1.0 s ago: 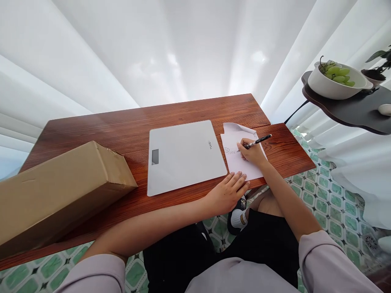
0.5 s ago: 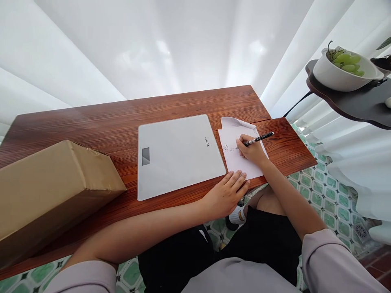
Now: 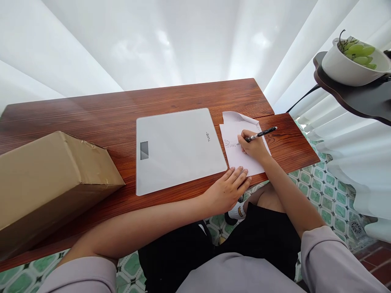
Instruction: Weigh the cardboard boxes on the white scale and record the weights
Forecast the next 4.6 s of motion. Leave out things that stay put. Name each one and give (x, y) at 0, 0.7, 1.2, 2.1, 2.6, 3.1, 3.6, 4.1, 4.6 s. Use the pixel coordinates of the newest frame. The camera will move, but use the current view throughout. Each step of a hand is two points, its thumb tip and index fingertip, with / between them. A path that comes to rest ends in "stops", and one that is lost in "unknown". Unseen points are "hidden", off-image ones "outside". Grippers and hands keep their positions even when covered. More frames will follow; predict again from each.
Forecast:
brown cardboard box: (54, 187) (54, 187) (54, 187) (54, 187) (54, 187) (45, 190) (37, 177) (139, 128) (178, 130)
black and silver pen: (259, 134) (266, 136) (245, 142) (242, 145) stops
left hand: (239, 194)/(250, 178) (239, 195)/(250, 179) (239, 194)/(251, 179) (207, 209)/(214, 191) outside outside outside (15, 172)/(21, 143) (109, 154)/(112, 133)
right hand: (238, 137)/(244, 144) (242, 133)/(248, 141) (247, 131)/(240, 127) (228, 134)/(222, 121) (70, 175)/(87, 143) (48, 180)/(78, 153) (47, 166)/(65, 143) (168, 128)/(164, 116) (210, 131)/(203, 123)

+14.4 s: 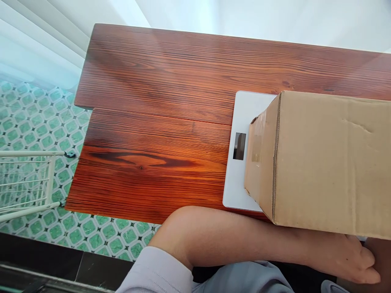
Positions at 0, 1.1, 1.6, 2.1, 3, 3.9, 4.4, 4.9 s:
brown cardboard box: (327, 161) (327, 161) (327, 161) (327, 161) (327, 161) (327, 161) (336, 159) (345, 162)

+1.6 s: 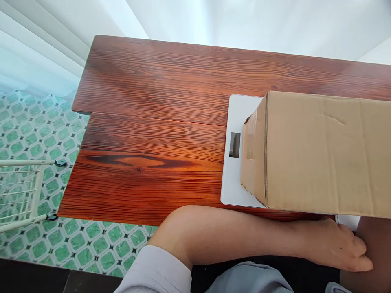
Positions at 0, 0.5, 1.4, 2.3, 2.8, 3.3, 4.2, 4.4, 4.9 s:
brown cardboard box: (321, 152) (321, 152) (321, 152) (321, 152) (320, 151) (324, 151) (147, 146) (145, 150) (155, 152)
left hand: (328, 206)/(317, 207) (333, 241)/(345, 252) (331, 250)/(337, 243) (267, 196)/(245, 130) (291, 168)/(262, 124) (287, 177)/(264, 125) outside (13, 214)/(7, 166) (58, 204)/(45, 165)

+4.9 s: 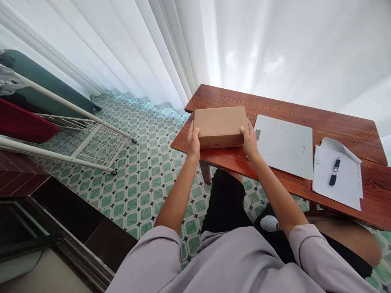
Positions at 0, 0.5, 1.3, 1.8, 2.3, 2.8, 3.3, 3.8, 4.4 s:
black and silver pen: (335, 171) (335, 171) (335, 171) (335, 171) (330, 170) (375, 175) (368, 173) stops
left hand: (198, 128)/(194, 118) (199, 127)/(193, 119) (345, 164)/(380, 161) (344, 216)/(359, 223) (332, 212)/(342, 213) (331, 210)/(340, 212) (334, 209)/(342, 212) stops
right hand: (242, 128)/(244, 117) (242, 127)/(245, 118) (375, 138)/(361, 141) (349, 166)/(343, 162) (340, 167)/(331, 164) (355, 159)/(356, 162) (340, 162)/(341, 170) stops

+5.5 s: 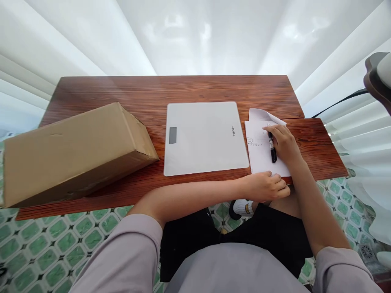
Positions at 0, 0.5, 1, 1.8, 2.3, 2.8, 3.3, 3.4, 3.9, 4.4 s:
brown cardboard box: (82, 155) (82, 155) (82, 155) (82, 155) (85, 157) (80, 159) (81, 158) (82, 158) (67, 150) (115, 129)
black and silver pen: (272, 146) (269, 150) (264, 149) stops
left hand: (277, 189)/(282, 189) (276, 188)/(280, 190) (274, 191)/(280, 189) outside outside/(5, 169) (3, 195)/outside (12, 193)/(4, 171) (17, 192)/(1, 172) outside (11, 160)/(6, 127)
right hand: (273, 134)/(263, 129) (269, 136)/(257, 128) (275, 130)/(267, 117) (109, 144)/(126, 117) (117, 142)/(129, 127) (118, 145)/(126, 129) (119, 145)/(121, 130) (122, 145)/(122, 130) (119, 137)/(124, 118) (174, 122)/(171, 102)

